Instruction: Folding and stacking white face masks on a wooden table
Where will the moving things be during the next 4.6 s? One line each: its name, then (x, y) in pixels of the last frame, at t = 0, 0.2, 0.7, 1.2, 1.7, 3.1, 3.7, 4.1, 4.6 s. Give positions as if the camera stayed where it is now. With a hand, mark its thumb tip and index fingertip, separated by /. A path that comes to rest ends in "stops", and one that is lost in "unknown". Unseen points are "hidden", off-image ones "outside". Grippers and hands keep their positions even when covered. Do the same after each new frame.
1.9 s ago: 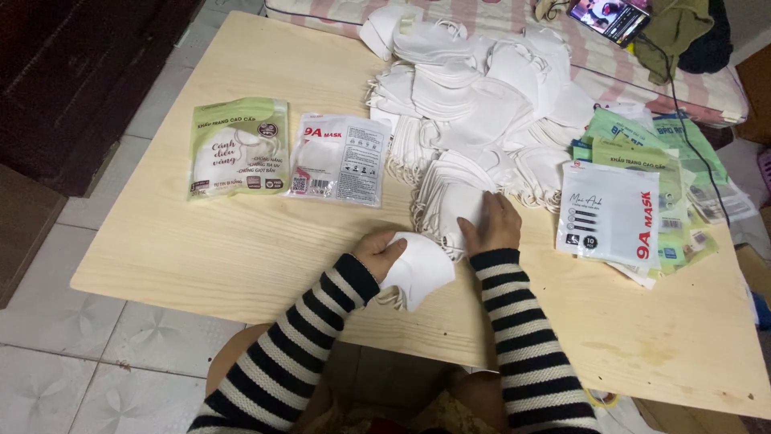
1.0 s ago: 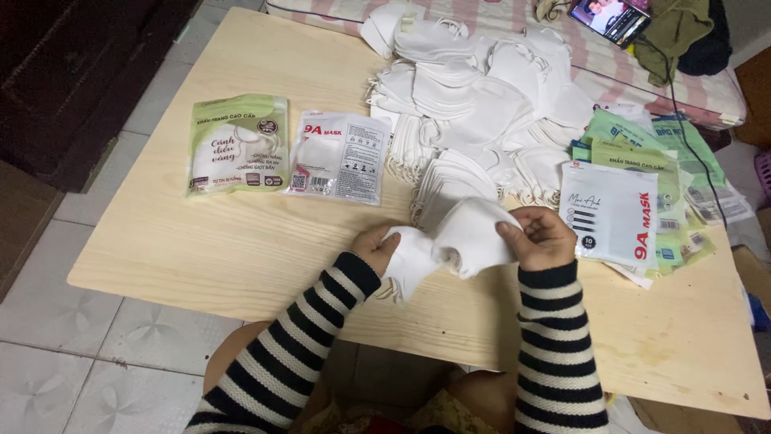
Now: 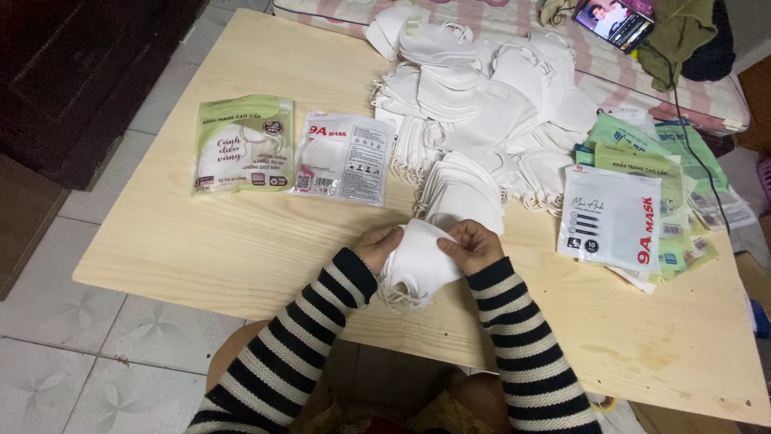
white face mask: hidden hidden hidden (463, 215) (467, 230) (425, 259) (422, 260) hidden hidden
white face mask: hidden hidden hidden hidden hidden (466, 210) (487, 215) (440, 252) (420, 253)
left hand: (409, 223)/(415, 227) (403, 218)/(410, 220) (416, 238)/(419, 240) (412, 233)/(416, 237) (406, 230)/(407, 236) (408, 230)/(409, 234) (405, 230)/(407, 234) (400, 222)/(400, 225) (398, 218)/(401, 221)
right hand: (439, 241)/(448, 236) (462, 236)/(473, 232) (433, 243)/(441, 241) (471, 225)/(495, 199) (493, 211)/(503, 206) (467, 229)/(487, 210) (494, 220)/(519, 203) (455, 233)/(459, 227) (439, 233)/(439, 233)

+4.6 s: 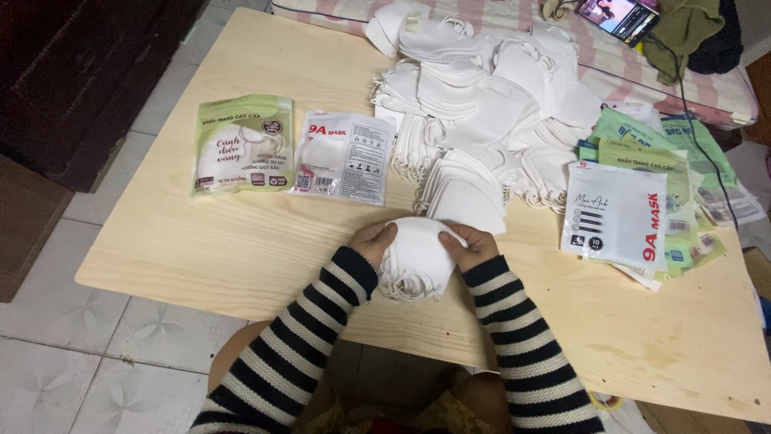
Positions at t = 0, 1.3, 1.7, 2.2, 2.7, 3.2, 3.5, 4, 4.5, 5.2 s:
white face mask: hidden (462, 208) (488, 209) (427, 257) (429, 258) (429, 259) (429, 259) (428, 258) hidden hidden
white face mask: hidden hidden hidden hidden (464, 209) (462, 216) (461, 215) (489, 208) (420, 262) hidden
left hand: (398, 216)/(401, 219) (404, 233)/(406, 227) (406, 230)/(404, 225) (412, 235)/(411, 230) (409, 235)/(411, 230) (407, 235)/(409, 229) (410, 237)/(409, 230) (410, 235)/(406, 230) (408, 239)/(403, 226) (389, 217)/(396, 237)
right hand: (440, 232)/(440, 231) (477, 222)/(493, 212) (512, 210)/(521, 208) (445, 243)/(453, 240) (468, 225)/(491, 207) (477, 218)/(494, 215) (485, 214)/(490, 208) (520, 204)/(527, 203) (440, 243)/(442, 237) (431, 275)/(437, 257)

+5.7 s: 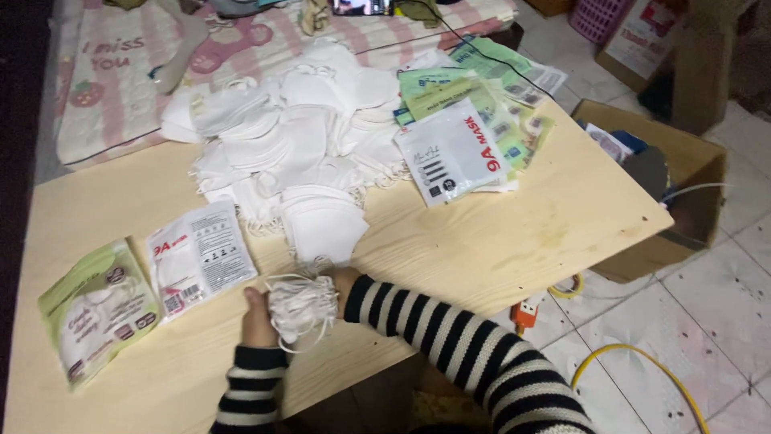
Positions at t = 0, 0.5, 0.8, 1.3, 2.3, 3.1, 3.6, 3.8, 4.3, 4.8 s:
stack of white face masks: (301, 305) (283, 284) (297, 290) (275, 277) (293, 287) (294, 290) stops
left hand: (251, 283)/(280, 289) (264, 274)/(268, 267) (284, 271)/(284, 263) (225, 246)/(272, 231) (259, 241)/(272, 236) (246, 278)/(263, 272) (254, 299)/(271, 291) (261, 252)/(278, 251) (264, 244)/(281, 247) (264, 243)/(286, 243)
right hand: (307, 314)/(294, 273) (309, 282)/(288, 269) (306, 282)/(303, 238) (277, 293)/(277, 270) (295, 290)/(286, 267) (299, 284)/(283, 282) (297, 301)/(288, 287) (302, 295)/(292, 280) (295, 299)/(284, 282) (304, 283)/(285, 277)

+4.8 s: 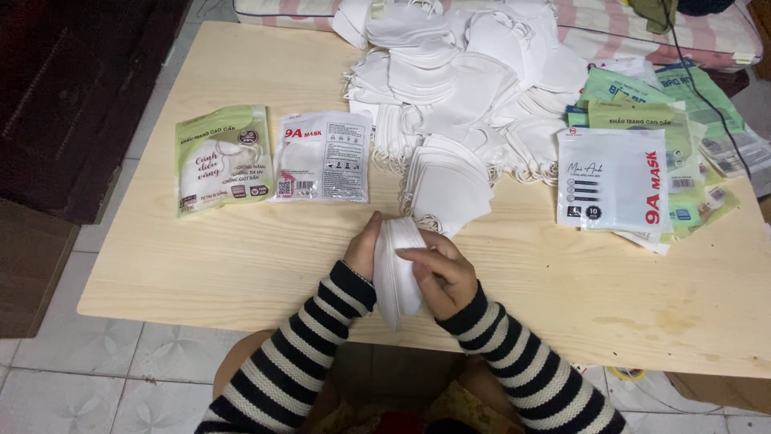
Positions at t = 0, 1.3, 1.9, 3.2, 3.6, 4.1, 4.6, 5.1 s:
stack of white face masks: (398, 268) (401, 271) (408, 255) (313, 196) (310, 193) (309, 197) (312, 200) (315, 200)
white 9A MASK bag: (612, 180) (612, 180) (612, 180) (499, 182) (383, 246) (389, 269) (436, 279) (525, 230)
yellow-green mask bag: (638, 119) (638, 119) (638, 119) (574, 201) (547, 229) (547, 229) (547, 229) (610, 211)
yellow-green mask bag: hidden hidden hidden hidden (439, 244) (461, 260) (489, 224) (516, 233)
mint-green plastic bag: hidden hidden hidden (562, 258) (523, 278) (545, 275) (665, 267) (665, 267)
left hand: (383, 209)/(391, 217) (380, 215)/(390, 220) (415, 237)/(405, 216) (305, 191)/(311, 178) (297, 188)/(299, 175) (301, 194)/(305, 177) stops
right hand: (420, 263)/(406, 250) (397, 281)/(400, 253) (421, 248)/(426, 216) (495, 211)/(490, 181) (342, 241)/(347, 234) (488, 282)/(489, 252) (463, 291)/(474, 241) (500, 280)/(500, 251)

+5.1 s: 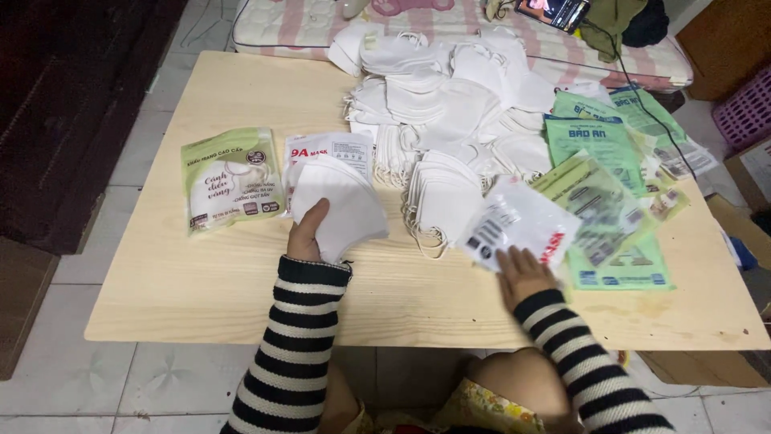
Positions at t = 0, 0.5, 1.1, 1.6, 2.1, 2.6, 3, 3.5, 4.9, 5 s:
stack of white face masks: (337, 205) (336, 204) (389, 248) (484, 239) (512, 244) (432, 276) (430, 281) (437, 276) (391, 280) (392, 284)
white 9A MASK bag: (520, 227) (532, 184) (410, 299) (404, 273) (394, 256) (373, 261) (366, 255) (372, 251) (392, 265) (398, 271)
yellow-green mask bag: (590, 205) (610, 198) stops
yellow-green mask bag: (515, 228) (542, 233) stops
left hand: (330, 199)/(326, 186) (330, 198)/(326, 187) (392, 233)/(379, 206) (411, 251)/(399, 233) (431, 292)/(426, 273) (416, 257)/(413, 250) (410, 270)/(411, 246) (419, 274)/(421, 237) (458, 308)/(467, 278) (463, 315)/(475, 289)
right hand: (497, 278)/(495, 251) (515, 215)/(519, 208) (463, 218)/(417, 226) (486, 246)/(493, 224) (511, 244)/(508, 216) (434, 273)/(426, 253) (422, 275)/(421, 262) (421, 272)/(428, 260) (476, 285)/(471, 278) (480, 287)/(475, 279)

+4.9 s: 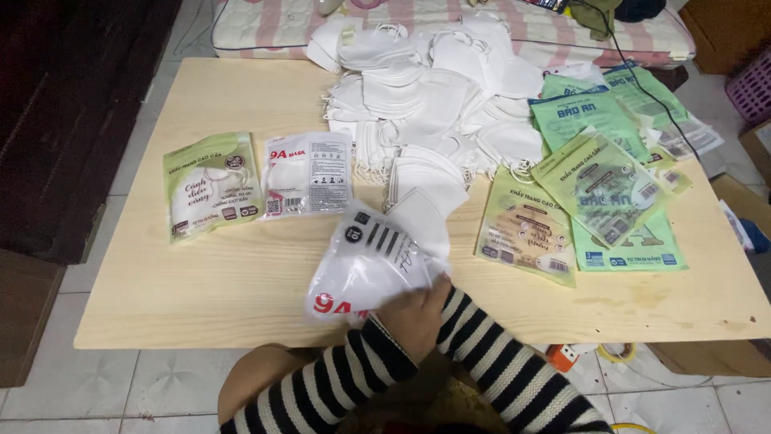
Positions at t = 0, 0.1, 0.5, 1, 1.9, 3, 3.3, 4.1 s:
stack of white face masks: (376, 280) (377, 283) (397, 299) (302, 246) (211, 179) stops
white 9A MASK bag: (371, 265) (377, 271) (393, 293) (296, 245) (209, 178) stops
white face mask: (420, 218) (420, 218) (420, 218) (420, 218) (409, 216) (384, 242) (366, 222) (397, 260)
white face mask: hidden hidden hidden hidden hidden (419, 215) (421, 216) (403, 257)
left hand: (437, 307)/(445, 276) (442, 314)/(453, 287) (369, 261)/(337, 225) (264, 234)/(253, 238) (365, 208)/(360, 198) (365, 220)/(369, 210) (346, 214)/(349, 204) (381, 227)/(395, 229)
right hand: (464, 281)/(460, 273) (468, 282)/(463, 275) (458, 245)/(449, 239) (451, 230)/(437, 226) (421, 226)/(434, 204) (425, 219)/(437, 204) (440, 205)/(440, 203) (405, 232)/(407, 234)

